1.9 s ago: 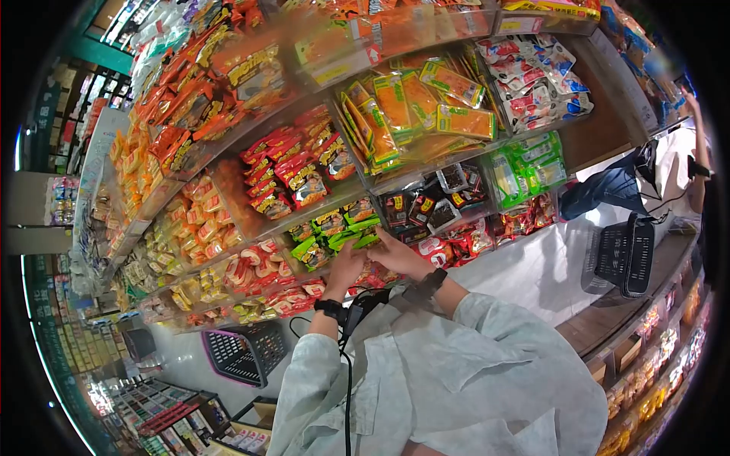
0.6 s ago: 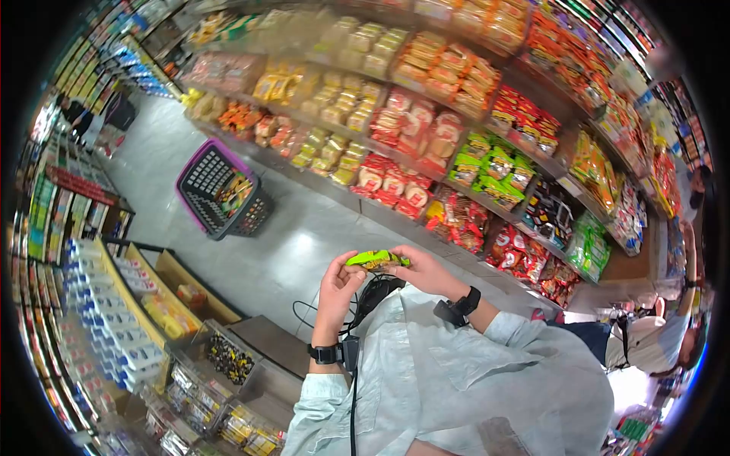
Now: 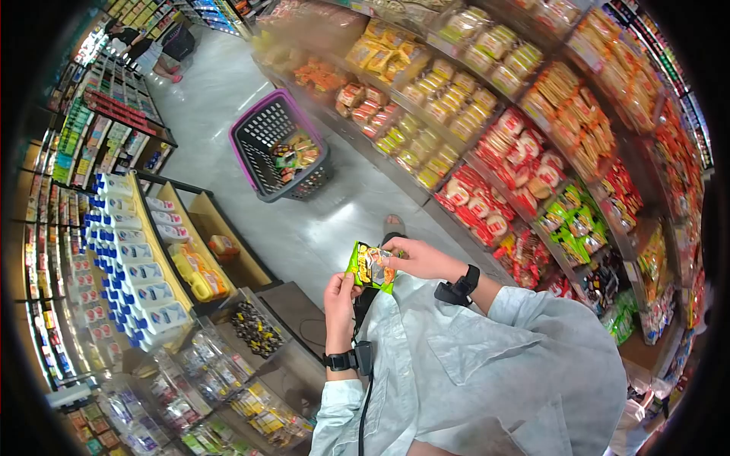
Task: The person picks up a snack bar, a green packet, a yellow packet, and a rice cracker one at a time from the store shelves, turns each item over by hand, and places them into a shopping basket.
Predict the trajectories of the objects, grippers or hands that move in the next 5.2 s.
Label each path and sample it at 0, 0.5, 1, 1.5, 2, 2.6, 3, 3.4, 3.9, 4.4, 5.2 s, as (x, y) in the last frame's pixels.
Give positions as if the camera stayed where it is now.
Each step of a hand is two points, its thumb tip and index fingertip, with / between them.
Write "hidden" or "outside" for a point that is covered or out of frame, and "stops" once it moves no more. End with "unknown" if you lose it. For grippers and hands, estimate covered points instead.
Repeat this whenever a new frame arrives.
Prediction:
green snack packet: (372, 267) (332, 172) (278, 127) hidden hidden hidden hidden hidden hidden hidden hidden
left hand: (349, 274)/(355, 277) (320, 194)/(325, 200) (265, 137)/(266, 144) (241, 135)/(246, 138) (270, 134)/(274, 138) (339, 210)/(342, 214) (386, 251)/(389, 251) (462, 262)/(461, 261) (488, 225)/(487, 227) (511, 232)/(508, 232) (557, 290)/(553, 282)
right hand: (385, 262)/(384, 253) (342, 158)/(344, 145) (295, 122)/(300, 118) (262, 123)/(267, 121) (294, 154)/(301, 154) (385, 288)/(387, 282) (414, 320)/(416, 312) (465, 321)/(468, 316) (494, 279)/(494, 275) (533, 289)/(531, 285) (658, 291)/(661, 288)

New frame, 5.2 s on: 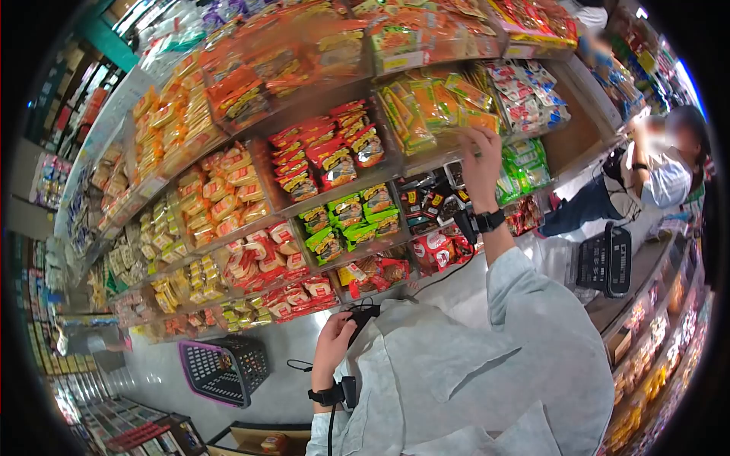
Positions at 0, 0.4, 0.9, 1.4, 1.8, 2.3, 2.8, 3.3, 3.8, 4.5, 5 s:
flat yellow-orange snack packet: hidden (407, 246) (341, 359) (349, 374) (381, 394) (383, 422) (345, 452) outside outside (194, 432) (159, 413)
flat yellow-orange snack packet: hidden (396, 249) (330, 356) (333, 371) (365, 395) (369, 428) (334, 455) outside outside (200, 436) (174, 425)
left hand: (353, 323)/(351, 315) (351, 332)/(345, 316) (337, 376)/(345, 367) (342, 391)/(342, 378) (383, 409)/(373, 399) (387, 433)/(378, 429) outside/(345, 455) outside outside (203, 435)/(202, 430) (174, 425)/(174, 419)
right hand: (465, 137)/(464, 130) (423, 238)/(421, 230) (344, 352)/(342, 345) (350, 385)/(350, 376) (384, 404)/(384, 397) (388, 423)/(387, 417) (346, 454)/(346, 450) outside outside (197, 435)/(198, 434) (170, 424)/(166, 415)

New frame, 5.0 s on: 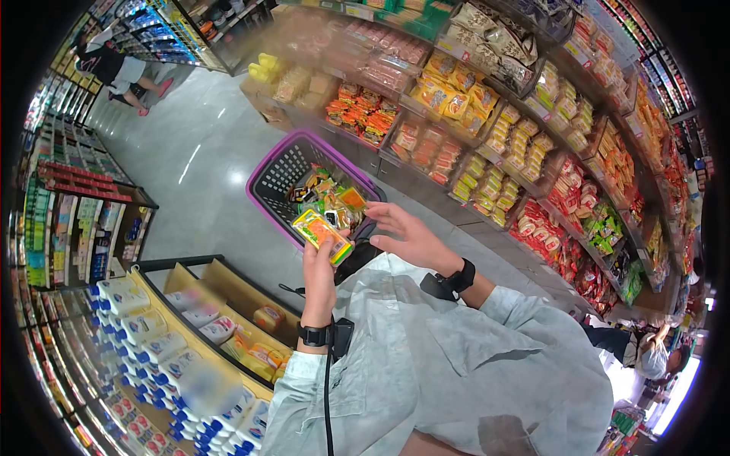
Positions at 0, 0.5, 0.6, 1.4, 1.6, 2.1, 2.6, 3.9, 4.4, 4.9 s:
flat yellow-orange snack packet: (323, 237) (362, 235) (375, 245) (483, 287) (495, 289) (468, 274) (362, 211) hidden hidden hidden
left hand: (330, 238)/(332, 227) (355, 269)/(358, 231) (362, 266)/(368, 232) (475, 301)/(473, 298) (483, 303)/(480, 301) (456, 284)/(451, 284) (347, 210)/(351, 220) (476, 294)/(474, 294) (509, 334)/(506, 334) (551, 320)/(548, 320)
right hand: (374, 239)/(369, 215) (356, 253)/(361, 234) (372, 254)/(377, 237) (489, 289)/(482, 280) (501, 292)/(494, 285) (470, 284)/(465, 282) (371, 221)/(364, 221) (487, 355)/(484, 348) (511, 380)/(509, 374) (536, 378)/(535, 373)

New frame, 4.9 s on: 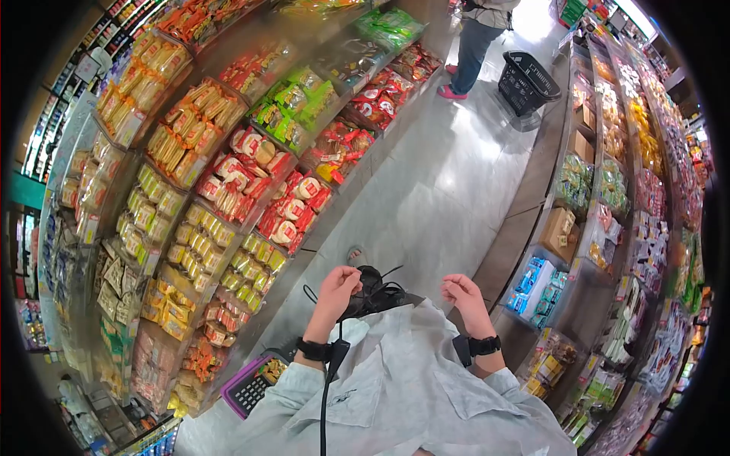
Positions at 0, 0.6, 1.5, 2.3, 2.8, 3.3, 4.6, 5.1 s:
flat yellow-orange snack packet: hidden hidden hidden hidden (348, 2) (347, 1) (344, 24) (363, 26)
flat yellow-orange snack packet: hidden hidden hidden hidden hidden (345, 3) (372, 41) (390, 41)
left hand: (356, 274)/(359, 274) (308, 234)/(308, 235) (410, 167)/(402, 169) (368, 103)/(363, 108) (348, 13)/(333, 14) (351, 8)/(338, 9) (377, 44)/(352, 36) (394, 43)/(371, 34)
right hand: (450, 284)/(444, 281) (408, 219)/(404, 220) (444, 138)/(438, 141) (404, 57)/(400, 61) (366, 0)/outside outside (367, 26)/(372, 26) (377, 29)/(375, 28)

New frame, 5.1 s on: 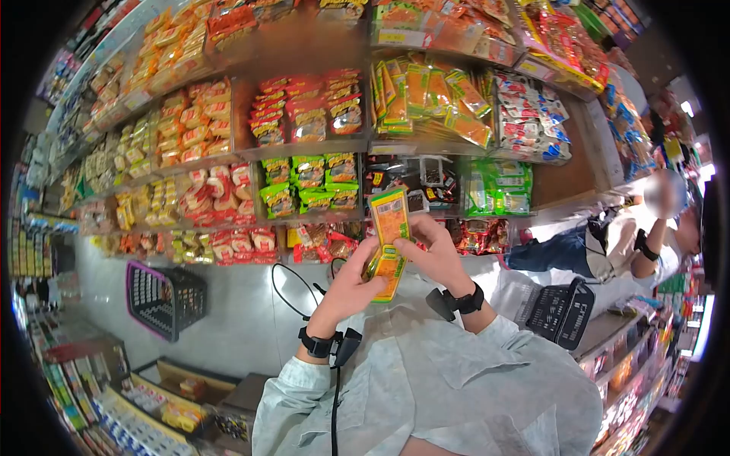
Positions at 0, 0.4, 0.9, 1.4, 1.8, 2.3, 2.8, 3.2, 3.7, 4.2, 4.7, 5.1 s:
flat yellow-orange snack packet: (390, 218) (386, 255) (369, 298) (263, 395) (219, 406) (166, 384) (137, 375) (125, 382) (108, 352) hidden hidden hidden
flat yellow-orange snack packet: (387, 272) (398, 310) (363, 352) (266, 411) (241, 416) (181, 401) (145, 389) (133, 391) (116, 371) (100, 332) (96, 316) hidden
flat yellow-orange snack packet: hidden hidden (344, 344) (253, 415) (235, 420) (180, 409) (145, 393) (134, 395) (115, 373) (97, 335) (96, 335) (101, 348)
left hand: (386, 279)/(387, 236) (398, 311)/(378, 279) (355, 355)/(349, 337) (261, 418)/(258, 399) (236, 417)/(234, 406) (177, 395)/(175, 389) (141, 383)/(141, 376) (130, 387)/(131, 381) (114, 367)/(115, 362) (96, 327)/(100, 324) (91, 326)/(96, 324) (100, 346)/(101, 340)
right hand: (397, 241)/(403, 233) (392, 269)/(387, 261) (371, 306)/(361, 292) (263, 394)/(258, 389) (213, 402)/(214, 401) (167, 385)/(169, 384) (137, 375)/(138, 374) (128, 387)/(130, 384) (109, 355)/(113, 355) (97, 325)/(101, 325) (95, 313)/(98, 312) (100, 352)/(102, 348)

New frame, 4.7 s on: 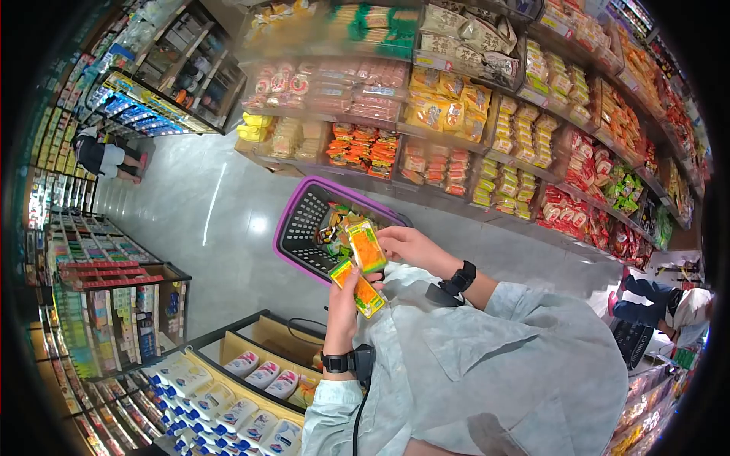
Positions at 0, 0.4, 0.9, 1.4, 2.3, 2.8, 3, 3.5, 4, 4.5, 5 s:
flat yellow-orange snack packet: (358, 288) (329, 313) (371, 313) hidden hidden hidden hidden hidden hidden hidden hidden
round rice cracker in red wrapper: hidden hidden hidden hidden hidden hidden hidden hidden (606, 164) (609, 236) (549, 319)
left hand: (353, 268)/(362, 264) (329, 309)/(331, 297) (360, 304)/(366, 301) (400, 306)/(400, 306) (563, 292)/(562, 288) (602, 223)/(599, 223) (609, 195)/(606, 192) (601, 171)/(590, 160) (609, 171)/(603, 166) (608, 255)/(606, 252) (551, 335)/(546, 333)
right hand: (379, 241)/(373, 241) (339, 325)/(343, 316) (398, 331)/(401, 320) (450, 333)/(447, 326) (575, 323)/(573, 320) (608, 277)/(606, 274) (617, 255)/(614, 253) (626, 230)/(622, 227) (629, 221)/(626, 219) (616, 239)/(607, 234) (564, 326)/(550, 309)

